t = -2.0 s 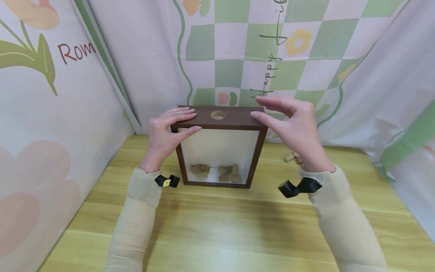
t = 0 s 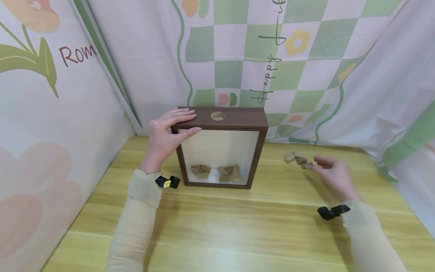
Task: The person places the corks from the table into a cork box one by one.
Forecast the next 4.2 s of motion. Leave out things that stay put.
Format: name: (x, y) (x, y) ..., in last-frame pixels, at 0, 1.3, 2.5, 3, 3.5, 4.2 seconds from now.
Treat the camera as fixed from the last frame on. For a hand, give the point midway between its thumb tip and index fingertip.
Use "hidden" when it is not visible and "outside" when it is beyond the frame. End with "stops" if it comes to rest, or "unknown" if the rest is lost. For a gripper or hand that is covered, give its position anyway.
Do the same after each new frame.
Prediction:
brown cork: (307, 165) (307, 165) (299, 139) (295, 126) (276, 117) (236, 104)
right hand: (320, 161) (318, 164) (311, 140) (307, 128) (289, 120) (250, 104)

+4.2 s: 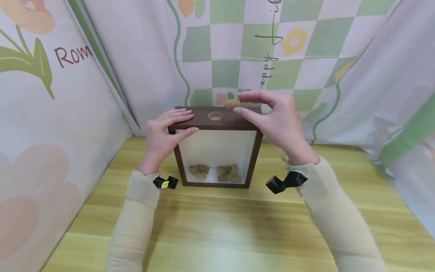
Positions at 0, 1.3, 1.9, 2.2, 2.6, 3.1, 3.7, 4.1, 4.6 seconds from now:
right hand: (246, 104) (229, 103) (263, 99) (288, 103) (308, 120) (312, 143) (308, 157) stops

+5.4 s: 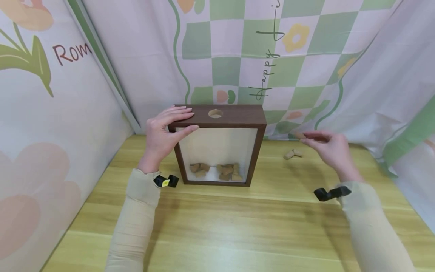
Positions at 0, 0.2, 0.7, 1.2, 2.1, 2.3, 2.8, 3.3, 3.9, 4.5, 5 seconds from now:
brown cork: (299, 136) (296, 128) (284, 114) (266, 102) (222, 97) (218, 103) (216, 140) (214, 175) stops
right hand: (312, 136) (309, 129) (297, 116) (280, 106) (236, 97) (232, 100) (232, 99) (257, 98) (301, 117) (308, 147) (309, 152)

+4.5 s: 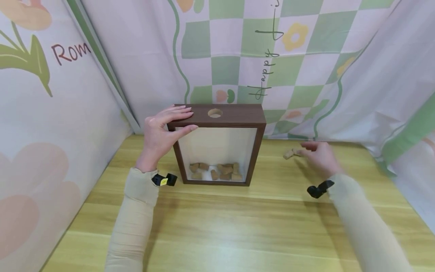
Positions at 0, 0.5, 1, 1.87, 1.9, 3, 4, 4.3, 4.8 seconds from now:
light tan cork: (297, 153) (297, 151) (298, 151) (301, 119) (301, 117) (250, 97) (207, 154) (197, 167) (197, 167)
right hand: (307, 146) (308, 151) (308, 150) (314, 121) (313, 119) (266, 100) (236, 101) (254, 98) (292, 103)

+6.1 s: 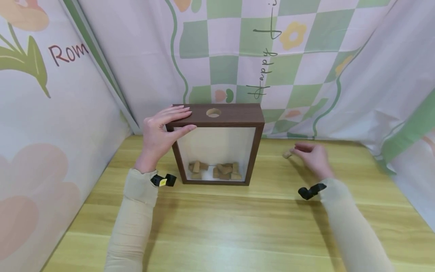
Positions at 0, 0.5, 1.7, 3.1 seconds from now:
light tan cork: (287, 154) (287, 154) (287, 157) (244, 97)
right hand: (302, 146) (299, 149) (296, 152) (256, 99)

